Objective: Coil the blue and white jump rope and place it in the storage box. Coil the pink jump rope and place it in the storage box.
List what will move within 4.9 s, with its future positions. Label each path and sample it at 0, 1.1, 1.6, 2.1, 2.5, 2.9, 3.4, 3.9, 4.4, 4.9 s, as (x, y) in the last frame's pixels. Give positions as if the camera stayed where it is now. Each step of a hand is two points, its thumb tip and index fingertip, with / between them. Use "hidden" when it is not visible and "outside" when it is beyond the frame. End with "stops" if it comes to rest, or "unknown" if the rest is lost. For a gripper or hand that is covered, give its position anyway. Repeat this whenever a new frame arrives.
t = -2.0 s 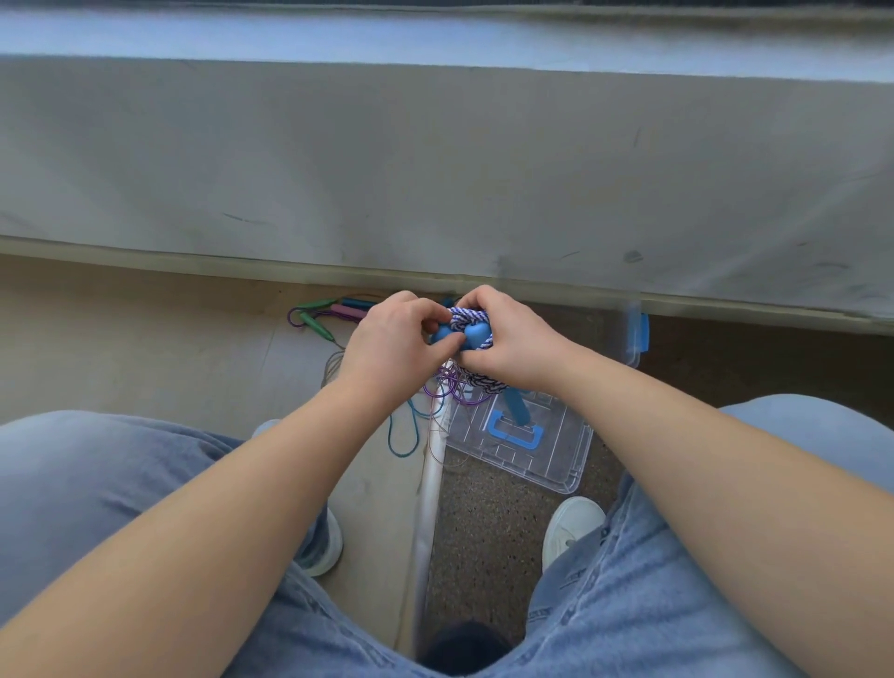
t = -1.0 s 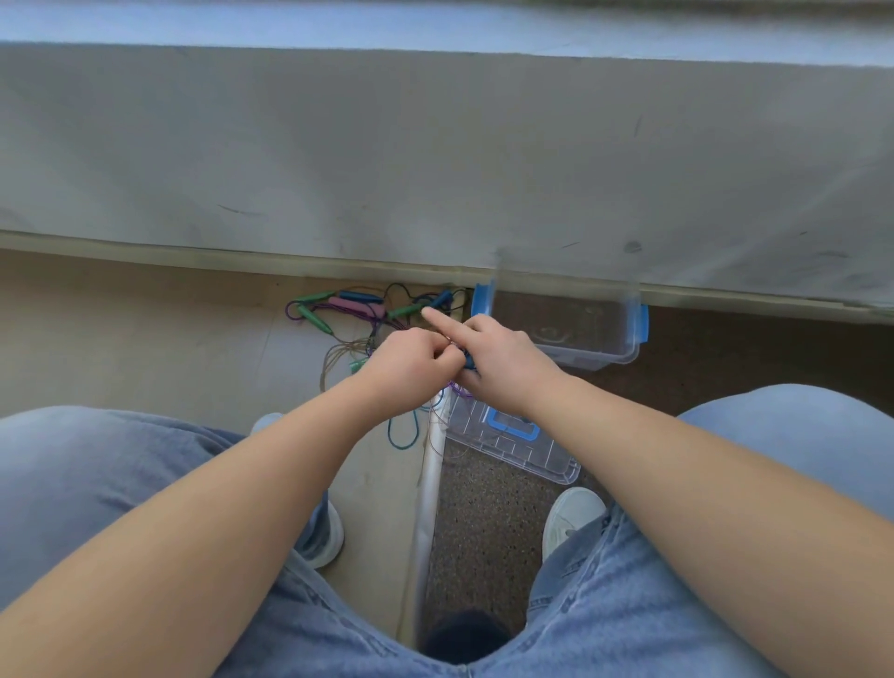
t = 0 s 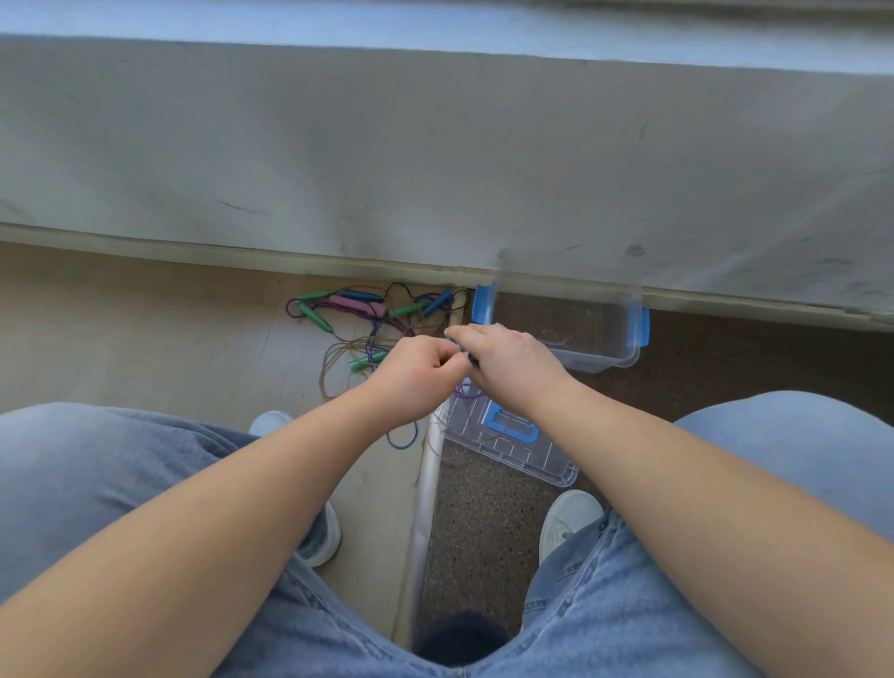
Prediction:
blue and white jump rope: (468, 356) (527, 299) (533, 300) (530, 333) stops
pink jump rope with green handles: (345, 341) (345, 341) (345, 341) (345, 341) (345, 341) (390, 345) (437, 335) (453, 284) (468, 248) (453, 253)
left hand: (458, 355)/(442, 377) (477, 305)/(465, 303) (480, 319)/(474, 316) (435, 354)/(438, 355) (431, 366)/(431, 367) (425, 381)/(431, 371) (436, 348)/(441, 347) (418, 280)/(426, 282) (432, 265)/(416, 286) (398, 236)/(404, 295)
right hand: (460, 352)/(447, 324) (564, 284)/(558, 290) (533, 305)/(531, 300) (466, 355)/(460, 364) (450, 373)/(462, 369) (453, 366)/(454, 371) (439, 330)/(439, 340) (492, 294)/(480, 302) (527, 234)/(521, 264) (523, 275)/(521, 306)

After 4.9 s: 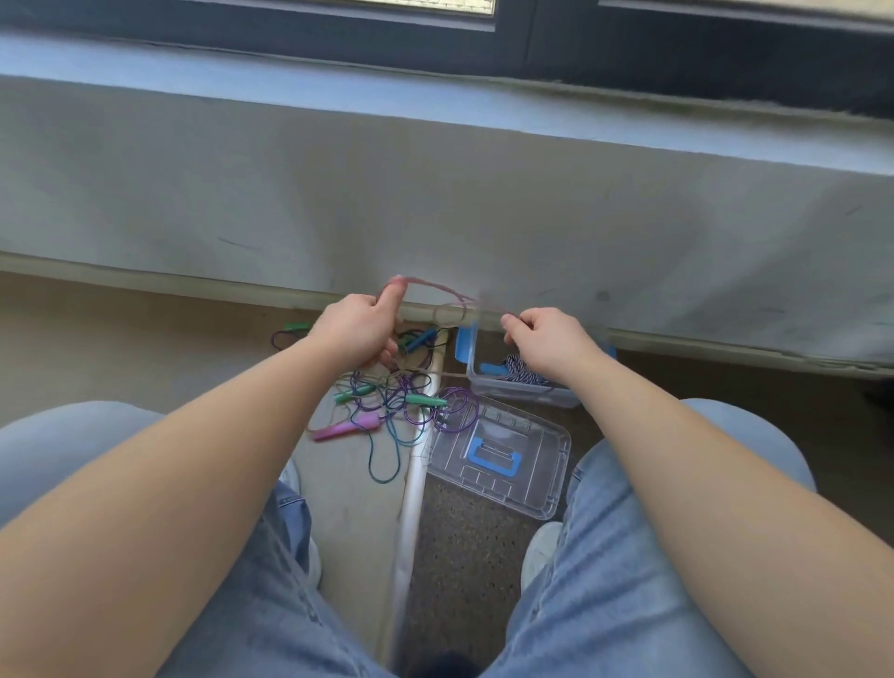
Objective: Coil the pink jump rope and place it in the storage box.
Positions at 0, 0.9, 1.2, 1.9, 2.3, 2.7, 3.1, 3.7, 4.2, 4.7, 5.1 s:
pink jump rope with green handles: (447, 291) (462, 299) (458, 274) (470, 307) (472, 310) (460, 356) (471, 318) (453, 353) (448, 326) (437, 357) (436, 341)
left hand: (402, 273)/(403, 327) (424, 306)/(440, 318) (408, 301)/(414, 307) (403, 359)/(411, 358) (423, 374)/(416, 390) (464, 311)/(482, 306) (469, 289)/(492, 303) (432, 335)/(428, 358) (399, 345)/(388, 369) (432, 351)/(417, 373) (410, 345)/(401, 370)
right hand: (510, 312)/(508, 340) (515, 326)/(512, 352) (511, 303)/(493, 321) (509, 297)/(487, 299) (497, 303)/(490, 334) (447, 336)/(444, 342) (490, 265)/(480, 272) (474, 358)/(460, 326) (513, 293)/(498, 317) (437, 356)/(433, 371) (465, 333)/(458, 354)

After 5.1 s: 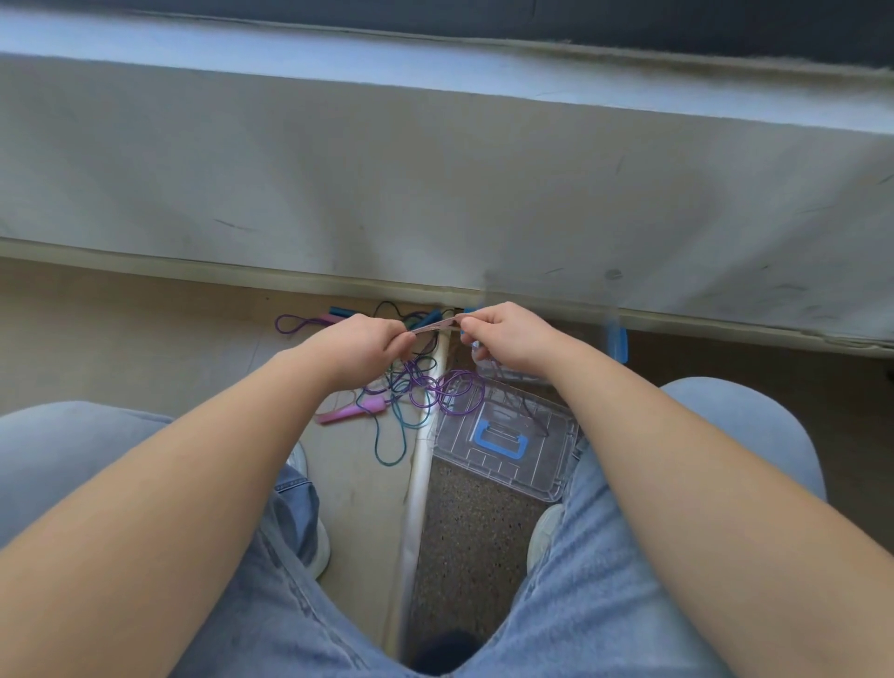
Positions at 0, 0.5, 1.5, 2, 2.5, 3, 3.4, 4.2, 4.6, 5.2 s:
pink jump rope with green handles: (436, 326) (438, 339) (406, 330) (413, 359) (439, 340) (449, 333) (446, 332) (420, 383) (450, 313) (444, 350)
left hand: (411, 329)/(403, 355) (406, 334)/(423, 348) (409, 336)/(394, 352) (415, 299)/(425, 320) (437, 289)/(450, 308) (440, 284)/(456, 308) (419, 304)/(443, 283) (464, 339)/(429, 349) (438, 319)/(418, 354) (459, 323)/(419, 325)
right hand: (467, 316)/(461, 338) (489, 355)/(458, 357) (508, 296)/(515, 285) (403, 379)/(414, 391) (430, 343)/(426, 362) (437, 323)/(428, 342) (438, 332)/(434, 349) (432, 387)/(432, 384) (450, 327)/(460, 331) (460, 364)/(455, 342)

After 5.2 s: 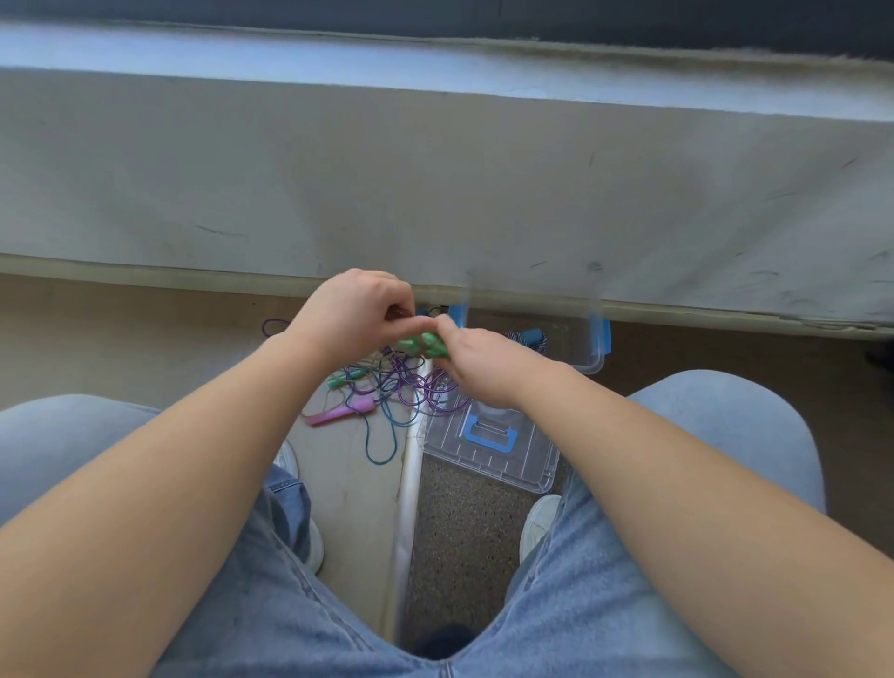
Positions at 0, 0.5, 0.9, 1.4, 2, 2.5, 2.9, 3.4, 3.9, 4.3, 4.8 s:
pink jump rope with green handles: (423, 344) (425, 318) (441, 328) (412, 350) (434, 374) (450, 310) (438, 377) (452, 309) (433, 374) (462, 299) (423, 372)
left hand: (435, 316)/(397, 320) (410, 311)/(400, 343) (451, 355)/(420, 368) (417, 297)/(375, 334) (447, 333)/(402, 342) (431, 330)/(417, 365) (464, 349)/(418, 353) (430, 319)/(406, 357) (447, 322)/(393, 344) (443, 328)/(412, 358) (440, 308)/(393, 339)
right hand: (440, 357)/(435, 336) (429, 333)/(431, 309) (457, 342)/(450, 320) (412, 366)/(421, 359) (445, 378)/(441, 374) (454, 333)/(449, 300) (460, 374)/(445, 369) (453, 331)/(451, 298) (439, 379)/(443, 372) (462, 326)/(459, 304) (430, 385)/(436, 377)

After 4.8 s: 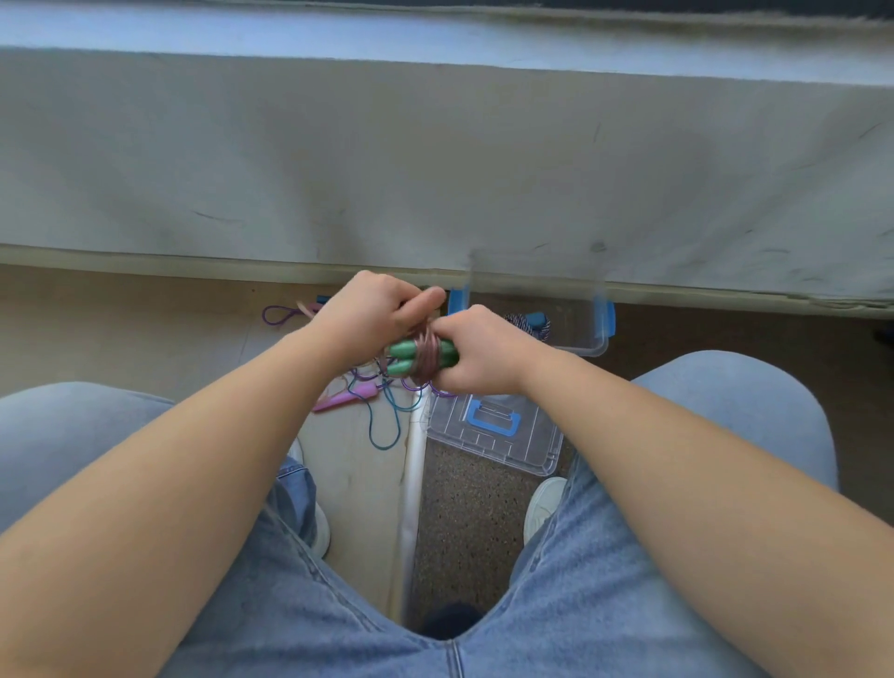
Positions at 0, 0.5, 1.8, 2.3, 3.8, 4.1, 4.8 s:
pink jump rope with green handles: (425, 356) (462, 296) (427, 325) (432, 327) (437, 329) (434, 329) (439, 321)
left hand: (441, 290)/(394, 323) (448, 331)/(414, 348) (421, 287)/(413, 321) (426, 268)/(415, 296) (436, 309)/(439, 285) (426, 309)/(436, 285) (420, 301)/(434, 274)
right hand: (432, 370)/(438, 361) (465, 319)/(467, 297) (418, 340)/(416, 316) (427, 310)/(423, 299) (446, 306)/(455, 307) (444, 304)/(452, 309) (450, 299)/(443, 301)

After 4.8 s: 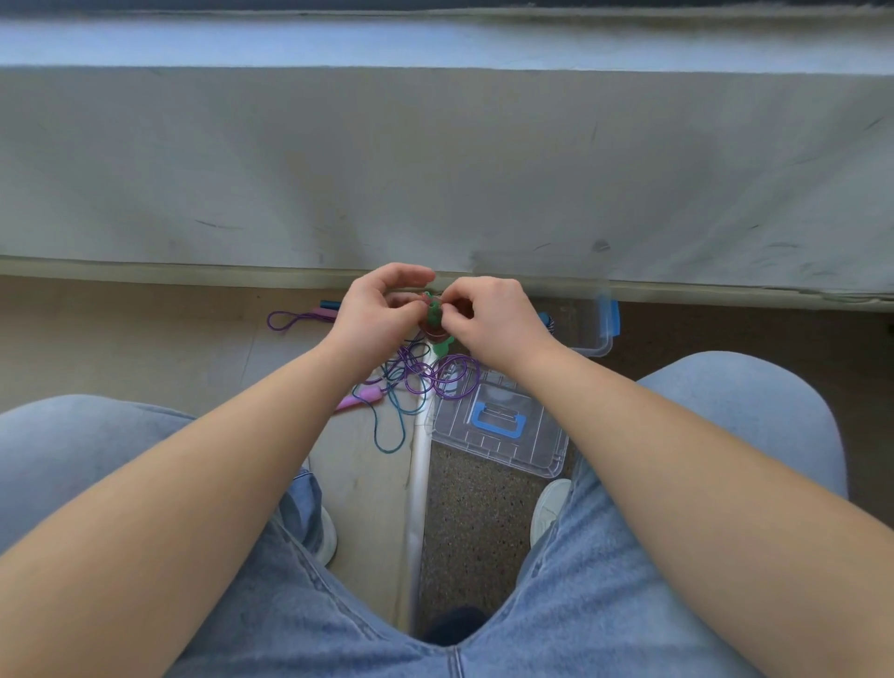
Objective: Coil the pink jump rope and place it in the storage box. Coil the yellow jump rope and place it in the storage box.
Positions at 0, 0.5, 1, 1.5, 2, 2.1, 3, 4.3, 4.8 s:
pink jump rope with green handles: (437, 326) (438, 338) (437, 332) (452, 349) (454, 340) (455, 343) (453, 342) (487, 306) (486, 306)
purple jump rope with pink handles: (418, 366) (418, 366) (418, 366) (418, 366) (418, 366) (418, 366) (418, 366) (418, 366) (407, 351)
left hand: (418, 306)/(431, 279) (428, 313)/(434, 289) (428, 305)/(437, 287) (411, 317)/(431, 301) (423, 324)/(441, 316) (420, 318)/(439, 311) (411, 300)/(416, 298) (442, 299)/(447, 306) (390, 349)/(396, 355)
right hand: (448, 303)/(441, 305) (452, 309)/(441, 313) (447, 303)/(435, 285) (425, 342)/(424, 314) (431, 333)/(426, 304) (430, 338)/(428, 311) (429, 336)/(426, 315) (492, 308)/(491, 308) (432, 356)/(424, 363)

